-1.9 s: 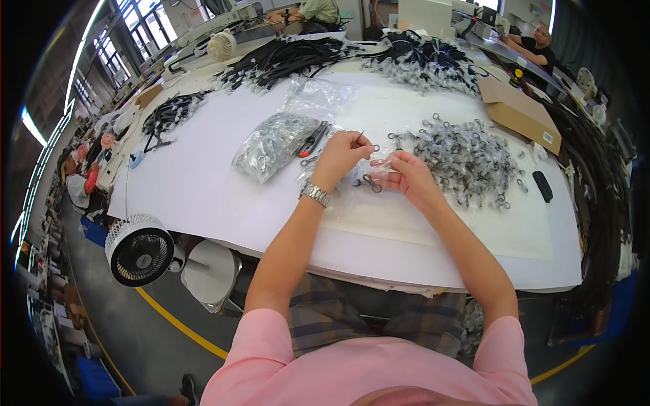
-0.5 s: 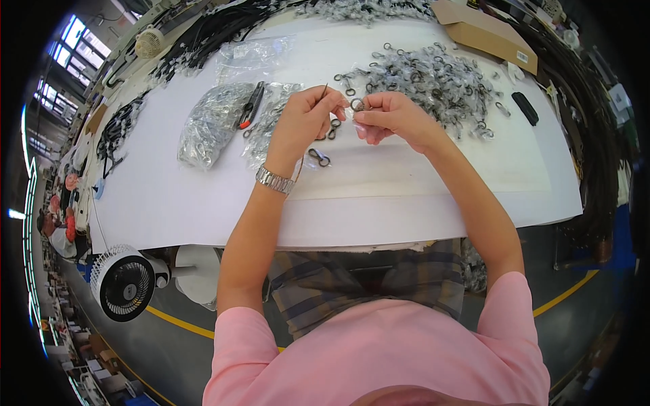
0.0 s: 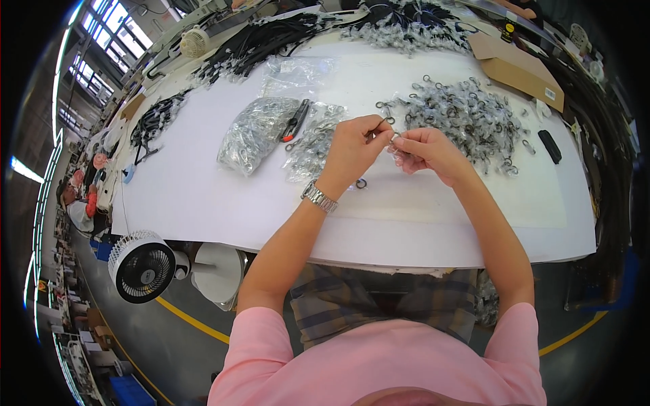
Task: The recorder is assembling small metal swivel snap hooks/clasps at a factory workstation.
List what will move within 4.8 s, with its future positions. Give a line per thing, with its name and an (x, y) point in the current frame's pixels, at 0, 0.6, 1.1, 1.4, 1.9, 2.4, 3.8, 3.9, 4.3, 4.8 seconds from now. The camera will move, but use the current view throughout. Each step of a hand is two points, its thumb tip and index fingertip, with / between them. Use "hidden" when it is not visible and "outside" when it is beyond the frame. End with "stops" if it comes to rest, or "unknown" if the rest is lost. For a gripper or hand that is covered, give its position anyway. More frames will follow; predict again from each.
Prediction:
metal swivel snap hook: (395, 139) (395, 141) (402, 122) (396, 128) (401, 124) (402, 124) (383, 125) (386, 123) (397, 125) (387, 120)
small clear plastic sleeve: (400, 157) (404, 161) (399, 137) (393, 140) (395, 122) (402, 130) (399, 122) (407, 116) (409, 122) (381, 121)
left hand: (392, 133)/(388, 135) (394, 131)/(389, 131) (404, 130)/(403, 121) (394, 125)/(398, 131) (398, 134)/(401, 141) (399, 133)/(401, 132) (386, 131)/(384, 131) (390, 129)/(389, 130) (390, 124)/(392, 123) (392, 125)/(391, 113)
right hand: (397, 137)/(396, 150) (397, 140)/(393, 152) (407, 114)/(393, 118) (402, 114)/(387, 120) (413, 107)/(392, 114) (415, 112)/(402, 120) (413, 107)/(398, 111) (424, 104)/(408, 108) (422, 111)/(405, 115) (410, 110)/(392, 112)

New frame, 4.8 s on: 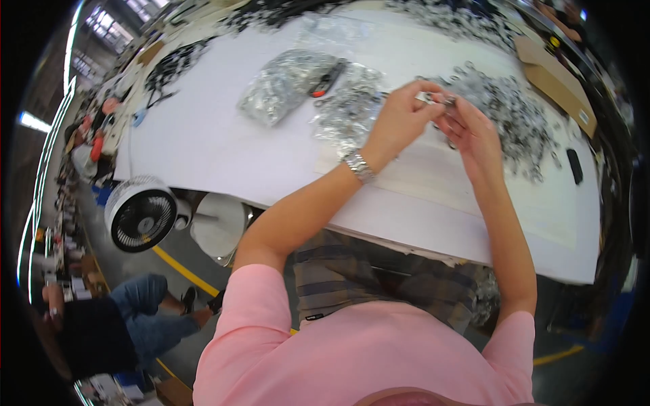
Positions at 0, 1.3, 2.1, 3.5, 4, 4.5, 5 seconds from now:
needle tool with thin cord: hidden (435, 96) (355, 14) hidden hidden (336, 0) (374, 32)
metal swivel snap hook: (439, 99) (452, 120) (448, 122) (444, 119) (442, 115) (485, 103) hidden
small clear plastic sleeve: (432, 98) (446, 100) hidden (443, 117) (442, 113) hidden hidden
left hand: (444, 106)/(444, 94) (449, 113)/(444, 113) (368, 13)/(364, 4) (439, 126)/(436, 140) (437, 121)/(444, 126) (349, 13)/(337, 0) outside
right hand: (464, 97)/(443, 93) (450, 123)/(448, 124) (452, 122)/(453, 128) (451, 116)/(451, 132) (450, 118)/(447, 131) (489, 90)/(483, 102) (522, 98)/(525, 83)

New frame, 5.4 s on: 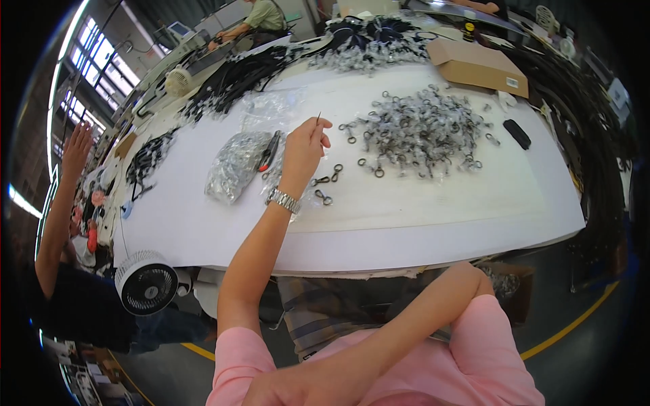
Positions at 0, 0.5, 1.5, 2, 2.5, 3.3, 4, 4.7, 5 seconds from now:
needle tool with thin cord: (318, 120) (319, 126) (322, 120) (299, 112) (288, 121) (300, 115) (319, 113) (347, 139) (341, 121)
metal swivel snap hook: (336, 173) (336, 173) (336, 173) (336, 173) hidden hidden (353, 156) (351, 155) (363, 147)
left hand: (323, 123)/(330, 127) (323, 128)/(332, 127) (324, 121)/(332, 122) (303, 117)/(315, 117) (292, 125)/(302, 126) (300, 120)/(309, 123) (317, 115)/(323, 125) (356, 140)/(352, 147) (354, 128)/(352, 132)
right hand: outside outside (343, 186)/(339, 187) (350, 182)/(346, 175) (325, 186)/(330, 177) (349, 170)/(349, 167) (369, 143)/(365, 144) (365, 148)/(366, 152) (376, 136)/(377, 140)

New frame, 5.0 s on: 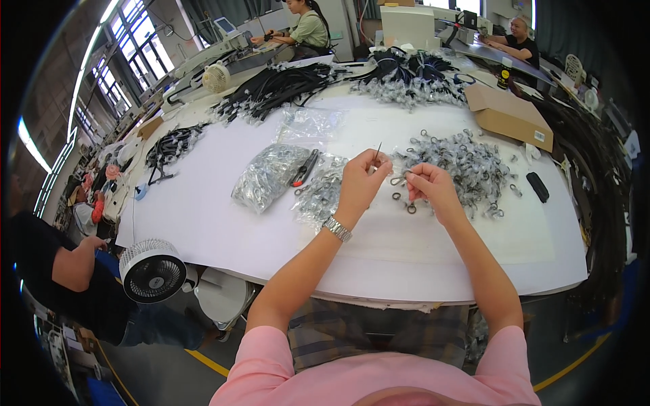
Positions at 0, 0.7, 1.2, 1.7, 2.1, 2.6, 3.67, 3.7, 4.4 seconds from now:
needle tool with thin cord: (378, 152) (384, 167) (382, 167) (388, 164) (385, 164) (390, 169) (386, 172) (386, 172) (370, 159)
small clear plastic sleeve: (385, 164) (397, 184) (401, 181) (402, 182) (394, 174) (404, 177) (400, 183) (400, 183) (406, 172)
left hand: (390, 160)/(387, 164) (398, 175)/(396, 184) (399, 179)/(399, 181) (405, 179)/(403, 177) (400, 179)/(398, 184) (403, 182)/(403, 188) (400, 184)/(401, 185) (400, 184)/(401, 185) (390, 170)/(395, 170)
right hand: (408, 171)/(408, 175) (412, 172)/(411, 175) (413, 166)/(411, 173) (412, 170)/(408, 172) (408, 165)/(398, 167) (418, 163)/(402, 163) (411, 172)/(398, 176) (411, 172)/(398, 176) (419, 162)/(406, 168)

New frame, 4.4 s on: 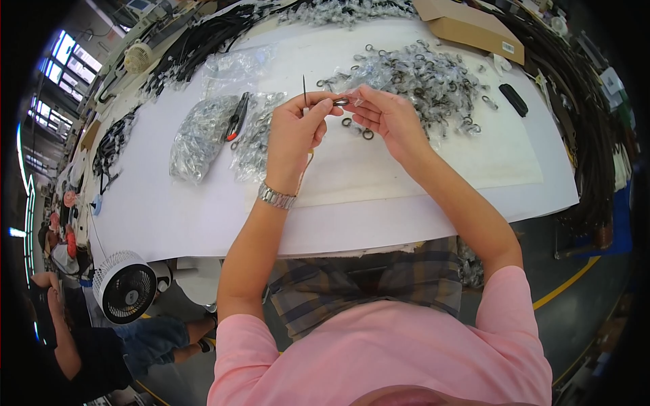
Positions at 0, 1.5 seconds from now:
needle tool with thin cord: (305, 91) (323, 96)
metal swivel snap hook: (340, 103) (355, 129)
small clear plastic sleeve: (353, 98) (349, 117)
left hand: (331, 99)/(338, 98) (344, 111)/(346, 114)
right hand: (367, 84)/(353, 94) (350, 117)/(346, 129)

